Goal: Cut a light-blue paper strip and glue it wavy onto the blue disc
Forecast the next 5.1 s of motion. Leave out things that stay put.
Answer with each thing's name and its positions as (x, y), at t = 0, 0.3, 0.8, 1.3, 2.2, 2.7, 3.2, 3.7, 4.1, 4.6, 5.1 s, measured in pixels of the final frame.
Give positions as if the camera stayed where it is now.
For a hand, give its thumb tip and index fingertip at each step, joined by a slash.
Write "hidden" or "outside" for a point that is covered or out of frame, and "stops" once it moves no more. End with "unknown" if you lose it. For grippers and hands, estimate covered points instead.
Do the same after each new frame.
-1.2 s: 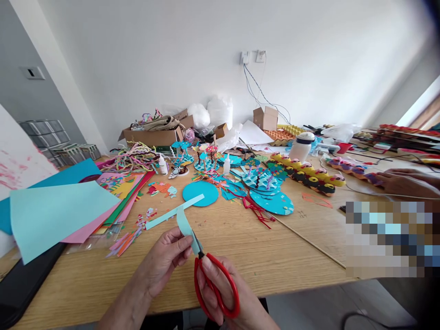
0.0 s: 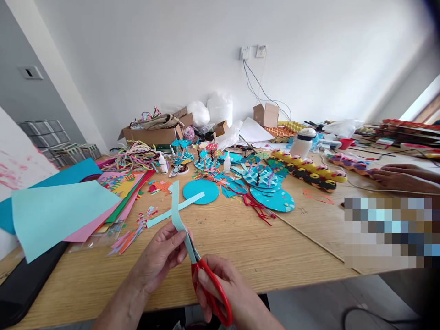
red-handled scissors: (208, 282) (210, 285) (213, 283) (213, 284) (214, 286) (214, 289) (213, 289) (215, 291) (215, 287) stops
light-blue paper strip: (180, 224) (180, 226) (181, 228) (180, 229) (177, 229) (180, 232) (175, 227) (177, 231) (177, 234) (176, 236) (173, 235)
left hand: (189, 231)/(188, 237) (191, 235)/(188, 238) (192, 237)/(189, 240) (192, 238)/(189, 242) (188, 233)/(185, 239) (190, 235)/(187, 243) (190, 235)/(187, 244) (189, 238)/(186, 246) (190, 240)/(188, 252) stops
right hand: (195, 267)/(195, 285) (202, 264)/(191, 288) (205, 262)/(195, 292) (204, 266)/(198, 296) (203, 265)/(195, 299) (204, 268)/(192, 297) (201, 270)/(199, 278) (204, 273)/(202, 298) (206, 268)/(198, 295) (209, 263)/(191, 292) (211, 263)/(198, 299)

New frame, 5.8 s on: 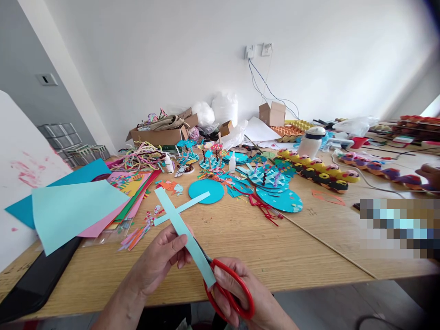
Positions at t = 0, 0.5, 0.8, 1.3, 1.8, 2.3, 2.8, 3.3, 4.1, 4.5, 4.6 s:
light-blue paper strip: (185, 235) (188, 239) (190, 240) (190, 240) (190, 240) (193, 247) (198, 253) (197, 253) (202, 263) stops
left hand: (191, 236)/(191, 240) (196, 238)/(195, 245) (200, 242)/(198, 250) (199, 242)/(197, 249) (191, 235)/(192, 241) (195, 236)/(194, 248) (198, 240)/(196, 251) stops
right hand: (215, 264)/(215, 296) (217, 264)/(216, 307) (217, 260)/(206, 297) (216, 259)/(210, 297) (215, 262)/(212, 295) (216, 264)/(209, 300) (218, 260)/(203, 296) (218, 264)/(220, 303) (216, 267)/(205, 294) (215, 259)/(200, 289) (216, 258)/(202, 291)

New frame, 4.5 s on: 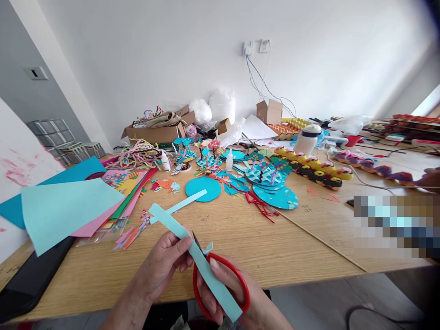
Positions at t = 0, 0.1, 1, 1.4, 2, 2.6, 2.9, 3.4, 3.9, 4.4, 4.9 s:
light-blue paper strip: (199, 259) (200, 260) (197, 263) (206, 271) (206, 273) (204, 273) (206, 279) (211, 281) (208, 281) (210, 285) (215, 284)
left hand: (195, 237)/(193, 248) (195, 238)/(193, 248) (188, 231)/(187, 239) (195, 238)/(194, 249) (195, 239)/(194, 248) (188, 233)/(188, 240) (197, 238)/(196, 247) (197, 240)/(195, 251) (192, 238)/(193, 244) (196, 239)/(195, 246) (199, 240)/(197, 249)
right hand: (211, 257)/(195, 287) (211, 256)/(198, 289) (210, 264)/(202, 291) (211, 261)/(198, 290) (212, 262)/(206, 287) (209, 267)/(210, 287) (213, 264)/(206, 291) (215, 260)/(205, 290) (212, 265)/(210, 289) (213, 267)/(208, 287) (216, 259)/(203, 288)

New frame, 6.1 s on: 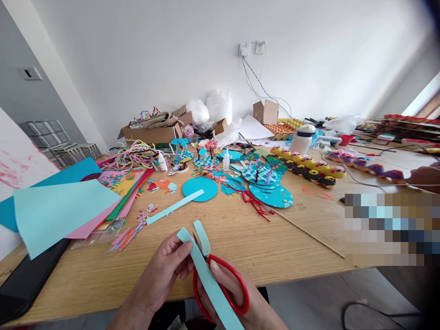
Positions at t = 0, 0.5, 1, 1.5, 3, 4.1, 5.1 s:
red-handled scissors: (217, 279) (218, 279) (218, 280) (218, 281) (268, 243) (267, 228) (267, 228)
light-blue paper strip: (211, 286) (210, 286) (208, 288) (211, 290) (191, 248) (195, 215) (174, 204)
light-blue paper strip: (175, 206) (175, 206) (175, 206) (175, 206) (175, 206) (175, 206) (169, 181)
left hand: (196, 242)/(195, 249) (196, 242)/(195, 248) (191, 238)/(190, 244) (197, 243)/(194, 251) (170, 230)/(168, 231) (178, 203)/(177, 195) (155, 210)/(158, 217)
right hand: (211, 259)/(205, 295) (211, 263)/(211, 287) (210, 266)/(204, 288) (212, 263)/(206, 284) (267, 238)/(271, 245) (218, 224)/(219, 233) (197, 196)/(196, 200)

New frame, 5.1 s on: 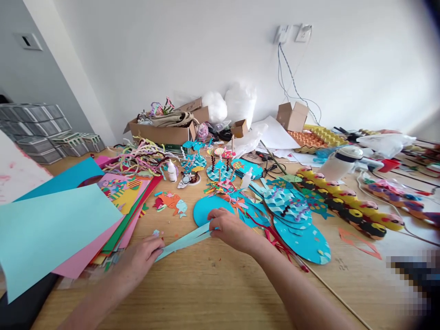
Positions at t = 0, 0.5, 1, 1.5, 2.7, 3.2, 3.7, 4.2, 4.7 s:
light-blue paper strip: (184, 240) (187, 249) (212, 257) (216, 269) (205, 282) (244, 248) (245, 241) (260, 249) (260, 249)
light-blue paper strip: (187, 241) (192, 226) (214, 253) (222, 264) (211, 243) (215, 232) (241, 273) (224, 273) (179, 246)
left hand: (161, 248)/(165, 257) (158, 258)/(166, 257) (193, 255)/(205, 250) (197, 264)/(213, 261) (199, 257)/(203, 256) (190, 252)/(196, 247) (193, 259)/(222, 250) (178, 243)/(199, 238) (175, 249)/(188, 246)
right hand: (213, 233)/(211, 236) (219, 233)/(216, 240) (236, 258)/(235, 265) (238, 273)/(241, 279) (255, 279)/(246, 283) (284, 264)/(276, 263) (281, 239)/(261, 251) (238, 281)/(239, 294) (198, 267)/(196, 282)

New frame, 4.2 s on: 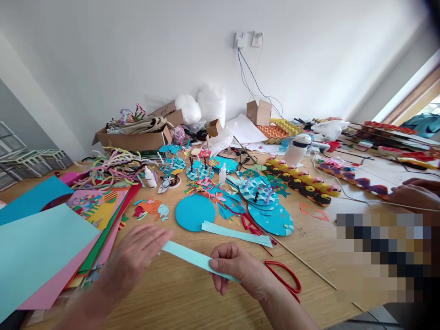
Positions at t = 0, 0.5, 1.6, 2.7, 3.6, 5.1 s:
light-blue paper strip: (196, 259) (158, 246) (157, 246) (196, 260) (201, 266) (207, 261)
left hand: (155, 243)/(175, 235) (153, 250)/(169, 245) (159, 235)/(162, 241) (191, 229)/(192, 231) (187, 226)/(183, 235) (184, 230)/(183, 236)
right hand: (209, 263)/(214, 275) (173, 260)/(175, 274) (211, 270)/(205, 277) (213, 270)/(211, 275) (199, 252)/(193, 275) (280, 273)/(264, 258)

